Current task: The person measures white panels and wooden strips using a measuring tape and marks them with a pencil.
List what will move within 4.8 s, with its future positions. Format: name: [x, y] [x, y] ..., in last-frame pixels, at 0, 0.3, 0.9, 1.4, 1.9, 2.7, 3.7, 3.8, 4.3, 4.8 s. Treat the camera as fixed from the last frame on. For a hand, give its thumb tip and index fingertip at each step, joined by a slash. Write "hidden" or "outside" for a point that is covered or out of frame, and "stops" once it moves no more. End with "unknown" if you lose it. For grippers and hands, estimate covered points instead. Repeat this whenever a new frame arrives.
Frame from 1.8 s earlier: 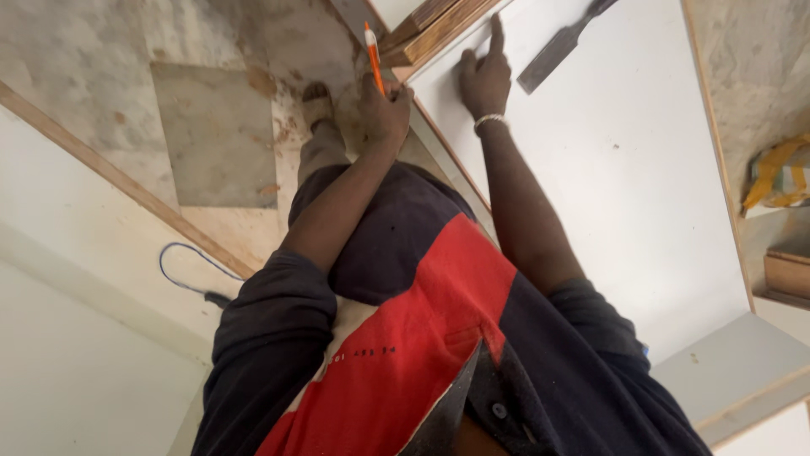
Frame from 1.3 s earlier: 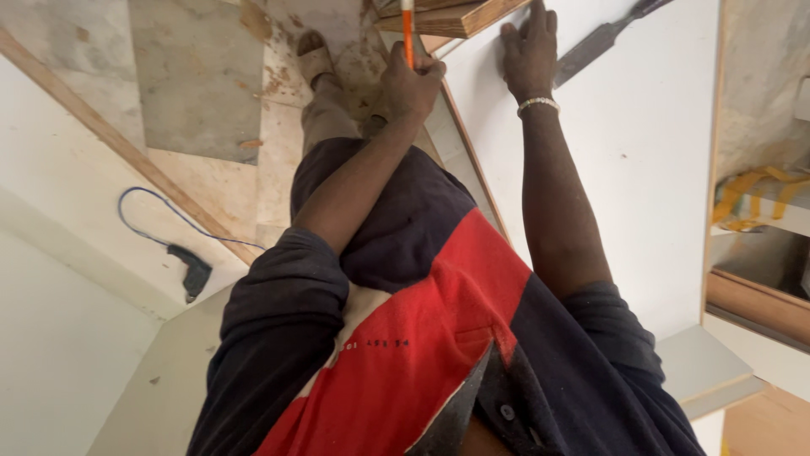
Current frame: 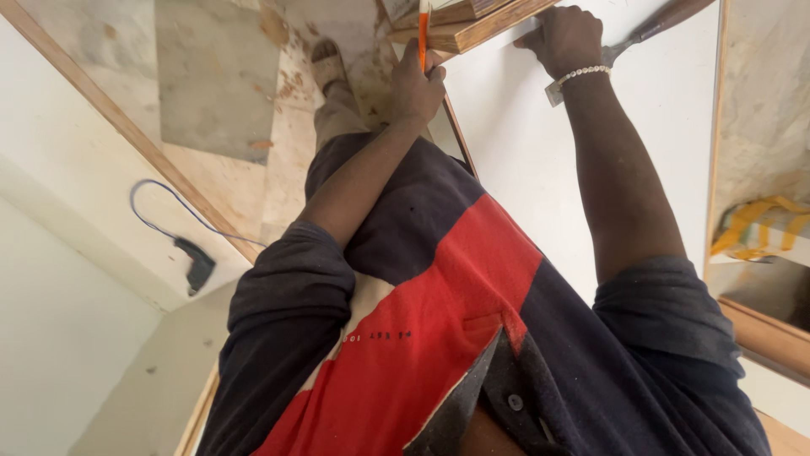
orange and white pencil: [423, 35] [394, 39] [548, 117] [494, 58] [491, 39] [506, 22] [583, 80] [590, 69] [610, 38] [559, 34]
thin white-faced wooden strip: [501, 33] [491, 37] [506, 52] [516, 28] [532, 13] [526, 11] [598, 54] [688, 120] [551, 35] [540, 18]
left hand: [440, 67]/[428, 57] [425, 76]/[402, 69] [462, 83]/[467, 49] [426, 93]/[448, 52] [425, 94]/[449, 55] [427, 72]/[449, 63] [488, 103]/[512, 74] [515, 118]/[547, 70] [462, 103]/[472, 63] [443, 97]/[454, 59]
right hand: [519, 43]/[540, 33] [521, 50]/[538, 12] [527, 117]/[517, 121] [479, 69]/[510, 48] [468, 52]/[517, 26] [476, 40]/[520, 27] [540, 63]/[589, 59] [662, 86]/[675, 101] [598, 25]/[615, 28] [537, 28]/[574, 20]

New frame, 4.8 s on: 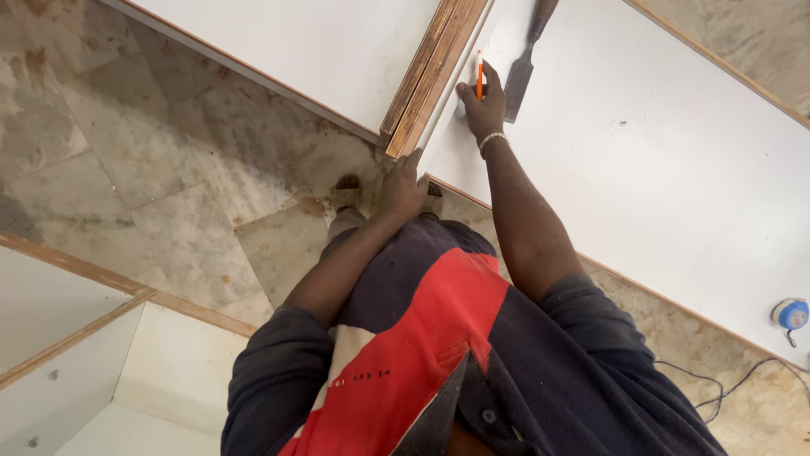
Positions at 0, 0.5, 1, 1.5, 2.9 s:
orange and white pencil: [480, 77] [483, 63] [488, 77] [534, 135] [787, 298]
thin white-faced wooden strip: [456, 81] [461, 69] [443, 107] [498, 147] [667, 212]
blue and white measuring tape: [790, 313] [790, 313] [790, 313] [790, 313] outside
left hand: [428, 176]/[418, 148] [430, 163]/[419, 137] [427, 167]/[414, 159] [483, 201]/[471, 184] [658, 262]/[643, 234]
right hand: [461, 86]/[483, 62] [466, 75]/[485, 50] [470, 81]/[484, 70] [512, 131]/[519, 133] [755, 291]/[766, 293]

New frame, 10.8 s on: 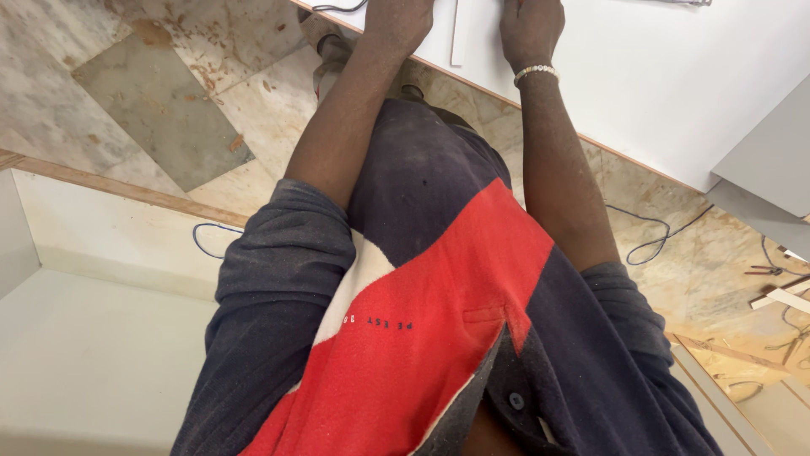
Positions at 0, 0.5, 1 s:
orange and white pencil: hidden [517, 3] outside
right hand: outside/[518, 7] outside outside

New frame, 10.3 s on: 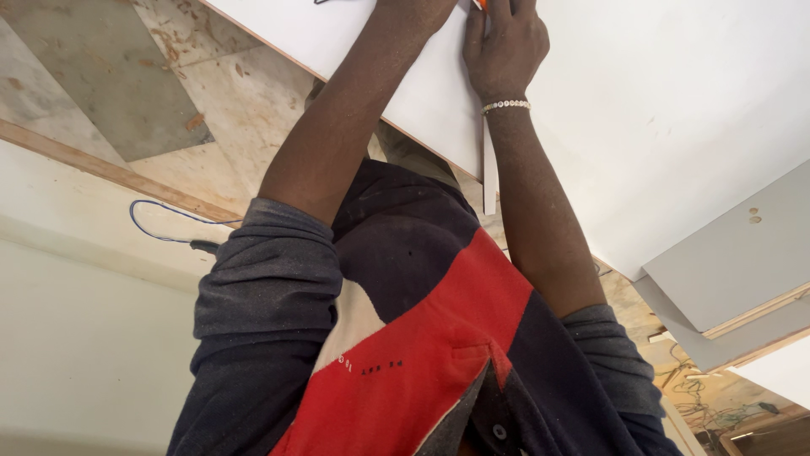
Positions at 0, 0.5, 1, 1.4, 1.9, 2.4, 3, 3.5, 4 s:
orange and white pencil: [480, 4] [480, 0] outside [503, 147] [492, 75] [462, 185] [495, 34] [488, 61] [480, 97]
thin white-faced wooden strip: [489, 133] [494, 129] [491, 200] [420, 165] [420, 165] [420, 165] [404, 132] [475, 95] [498, 180]
blue and white measuring tape: hidden hidden hidden [373, 150] [360, 153] [343, 111] [351, 152] [375, 179] [385, 122]
right hand: [482, 10]/outside [483, 8]/outside [482, 8]/outside [478, 155]/[511, 127] [466, 96]/[489, 71] [440, 187]/[448, 180] [471, 64]/[497, 31] [468, 86]/[491, 69] [472, 115]/[490, 79]

